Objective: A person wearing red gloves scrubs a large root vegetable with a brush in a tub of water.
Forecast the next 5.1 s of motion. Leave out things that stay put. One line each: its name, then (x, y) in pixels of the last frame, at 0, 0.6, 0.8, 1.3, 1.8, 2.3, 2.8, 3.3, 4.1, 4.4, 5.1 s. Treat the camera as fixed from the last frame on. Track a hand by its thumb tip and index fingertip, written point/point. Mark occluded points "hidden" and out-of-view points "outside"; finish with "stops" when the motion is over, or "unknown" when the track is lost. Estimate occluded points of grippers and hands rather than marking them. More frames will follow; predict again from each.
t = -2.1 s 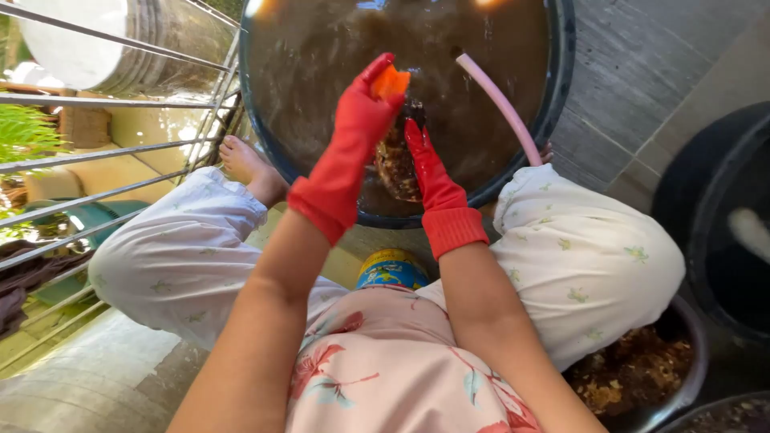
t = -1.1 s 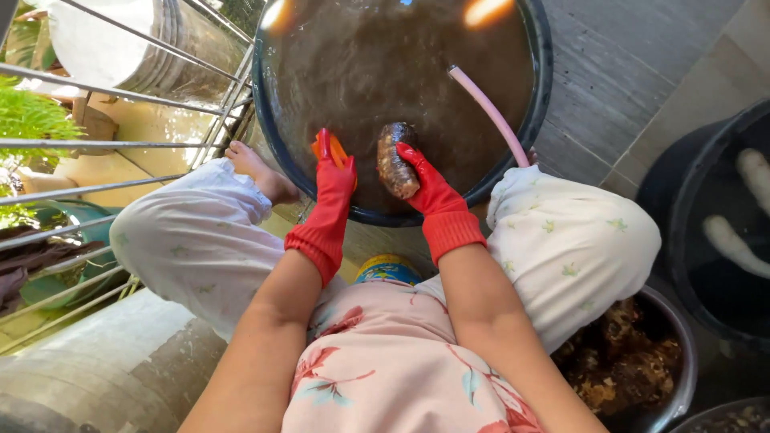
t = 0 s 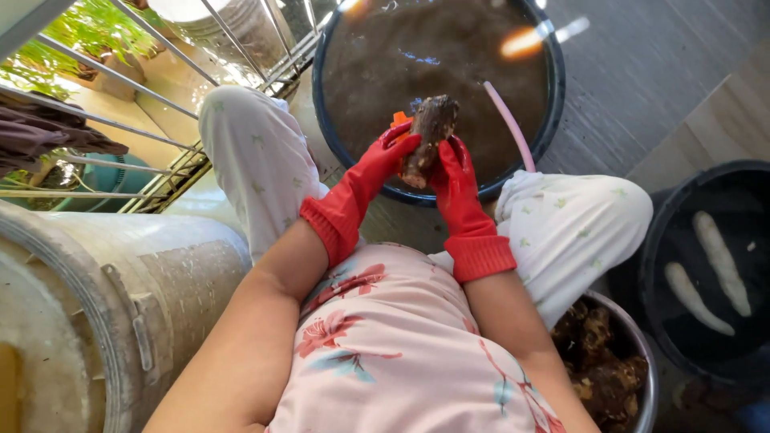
orange scrub brush: (399, 125) (408, 117) (407, 116) (419, 120) (380, 130) (417, 106) (465, 73) (436, 66) (460, 115) (459, 52) (376, 96)
thick brown root vegetable: (428, 140) (437, 135) (436, 137) (450, 140) (466, 124) (461, 116) (455, 132) (436, 119) (459, 120) (454, 118) (457, 126)
left hand: (421, 131)/(414, 119) (413, 130)/(419, 116) (415, 132)/(420, 116) (431, 141)/(431, 117) (389, 124)/(366, 98) (422, 112)/(407, 77) (461, 92)/(462, 52) (443, 84)/(437, 49) (447, 135)/(463, 101) (452, 66)/(460, 33) (388, 116)/(380, 77)
right hand: (442, 138)/(449, 127) (448, 136)/(450, 121) (446, 137)/(452, 120) (464, 126)/(436, 121) (455, 123)/(470, 103) (441, 118)/(477, 93) (435, 135)/(467, 107) (417, 143)/(449, 101) (481, 100)/(449, 107) (481, 95)/(448, 96) (488, 107)/(448, 110)

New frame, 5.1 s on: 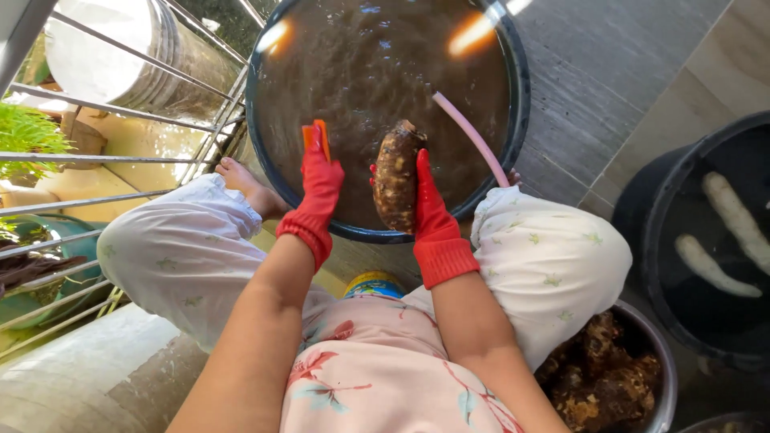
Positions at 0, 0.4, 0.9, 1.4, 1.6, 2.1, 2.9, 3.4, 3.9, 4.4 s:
orange scrub brush: (316, 140) (382, 150) (376, 100) (385, 135) (388, 108) (389, 102) (349, 162) (420, 120) (396, 83) (358, 122)
left hand: (335, 157)/(315, 119) (384, 163)/(377, 123) (355, 111)/(362, 74) (370, 131)/(392, 109) (372, 106)/(390, 83) (372, 107)/(388, 73) (342, 165)/(324, 137) (395, 119)/(433, 93) (361, 104)/(389, 51) (347, 128)/(351, 99)
right hand: (427, 151)/(387, 157) (430, 130)/(398, 134) (423, 144)/(375, 152) (424, 145)/(376, 155) (428, 140)/(378, 157) (427, 147)/(373, 164) (441, 146)/(387, 155) (412, 146)/(389, 149) (433, 150)/(393, 146) (423, 156)/(398, 153)

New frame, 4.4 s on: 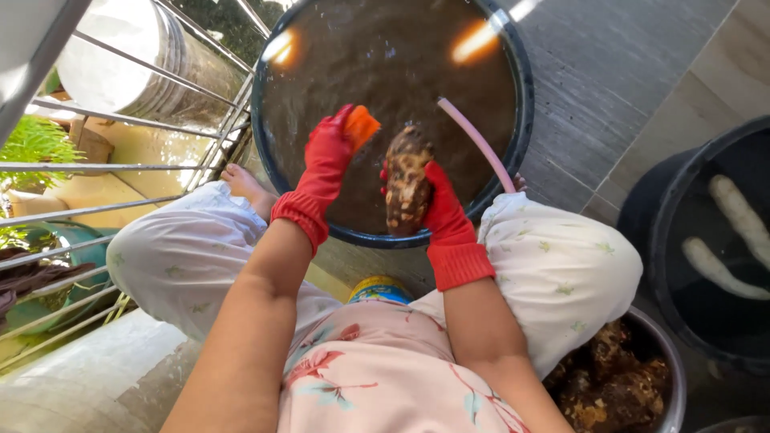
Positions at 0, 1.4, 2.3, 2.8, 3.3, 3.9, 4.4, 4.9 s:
orange scrub brush: (360, 127) (420, 120) (312, 140) (404, 155) (389, 117) (328, 164) (325, 183) (327, 182)
thick brown root vegetable: (407, 179) (408, 185) (407, 182) (407, 176) (392, 174) (407, 179) (449, 152) (761, 224)
left hand: (349, 133)/(352, 105) (394, 130)/(418, 88) (328, 155)/(306, 133) (395, 173)/(411, 138) (380, 125)/(383, 93) (321, 156)/(303, 139) (317, 175)/(305, 168) (318, 177)/(304, 167)
right hand: (424, 161)/(399, 158) (433, 154)/(393, 157) (439, 152)/(403, 162) (432, 121)/(394, 144) (384, 160)/(406, 131) (432, 151)/(405, 163) (474, 128)/(445, 119) outside

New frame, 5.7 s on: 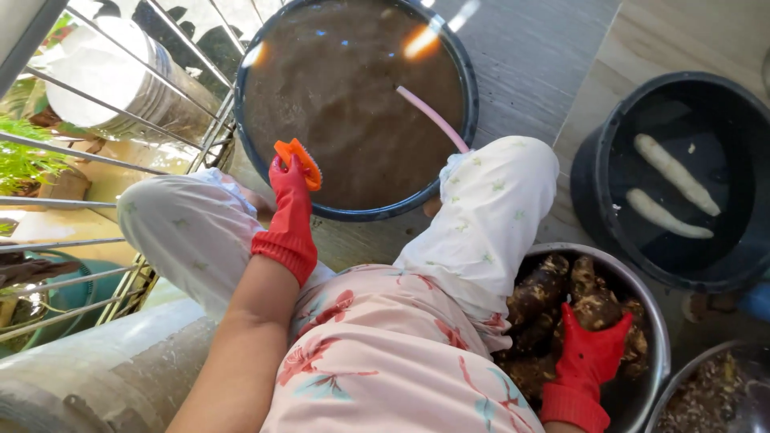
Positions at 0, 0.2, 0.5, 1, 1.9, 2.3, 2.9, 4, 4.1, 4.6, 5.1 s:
orange scrub brush: (300, 165) (304, 163) (306, 168) (311, 166) (298, 172) (295, 171) (286, 172) (286, 171) (285, 172) (288, 163) (364, 130)
slender brown root vegetable: hidden hidden hidden hidden hidden hidden hidden hidden hidden (367, 139) (368, 106)
left hand: (293, 154)/(282, 153) (297, 153)/(288, 151) (299, 157)/(286, 155) (305, 155)/(290, 152) (291, 161)/(281, 158) (292, 161)/(286, 161) (280, 166)/(253, 167) (280, 165)/(257, 164) (280, 166)/(256, 164) (285, 160)/(257, 157) (361, 140)/(351, 115)
right hand: (565, 302)/(635, 314) (557, 311)/(627, 317) (530, 306)/(586, 302) (558, 307)/(601, 305) (586, 339)/(635, 342) (625, 83)/(641, 68) (376, 113)/(407, 112) (366, 128)/(383, 136) (363, 119)/(383, 119) (378, 106)/(369, 131) (381, 115)/(360, 126)

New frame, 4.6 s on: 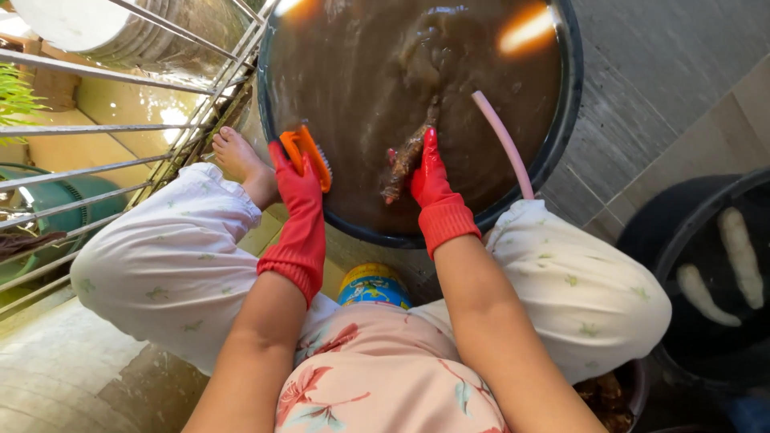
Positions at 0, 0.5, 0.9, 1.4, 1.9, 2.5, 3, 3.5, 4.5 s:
orange scrub brush: (307, 156) (409, 182) (413, 111) (420, 156) (343, 117) (423, 154) (418, 179) (342, 111) (411, 138)
slender brown root vegetable: (408, 156) (421, 127) (413, 185) (418, 149) (424, 160) (423, 133) (424, 133) (422, 165) (415, 170)
left hand: (303, 153)/(270, 141) (403, 193)/(397, 161) (419, 127)/(403, 83) (426, 174)/(411, 129) (357, 135)/(331, 107) (427, 176)/(419, 134) (423, 201)/(408, 154) (364, 131)/(334, 98) (413, 156)/(402, 110)
right hand: (434, 126)/(413, 140) (434, 144)/(404, 147) (429, 161)/(391, 185) (438, 152)/(409, 184) (436, 150)/(417, 156) (430, 147)/(404, 158) (436, 142)/(416, 155) (436, 155)/(419, 159) (434, 141)/(412, 160)

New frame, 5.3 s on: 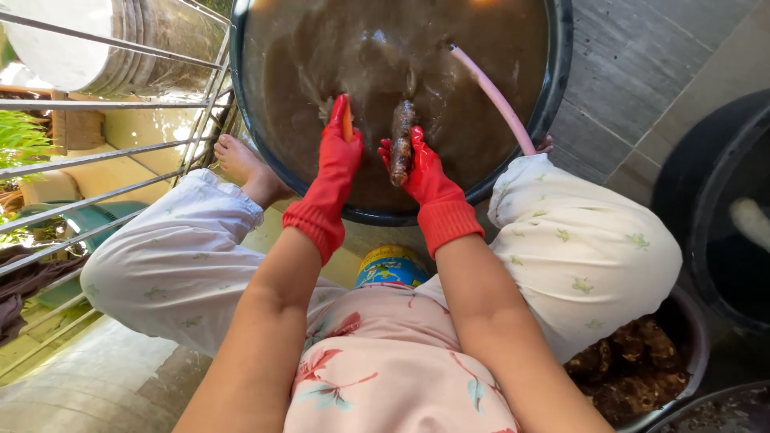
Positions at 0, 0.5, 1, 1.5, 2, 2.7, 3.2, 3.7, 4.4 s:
orange scrub brush: (345, 118) (388, 110) (398, 137) (315, 102) (405, 142) (378, 105) (334, 112) (402, 130) (378, 77)
slender brown root vegetable: (401, 138) (397, 148) (393, 115) (404, 128) (402, 115) (384, 133) (394, 134) (404, 111) (392, 140)
left hand: (356, 130)/(341, 95) (399, 126)/(379, 85) (400, 160)/(391, 113) (333, 117)/(306, 83) (414, 164)/(403, 119) (384, 122)/(362, 82) (356, 123)/(328, 89) (409, 153)/(390, 109) (385, 97)/(362, 52)
right hand: (419, 124)/(395, 134) (405, 120)/(390, 131) (411, 121)/(391, 122) (410, 118)/(396, 126) (411, 117)/(394, 131) (396, 123)/(377, 115) (387, 148)/(402, 123) (416, 107)/(387, 109) (402, 122)/(387, 131)

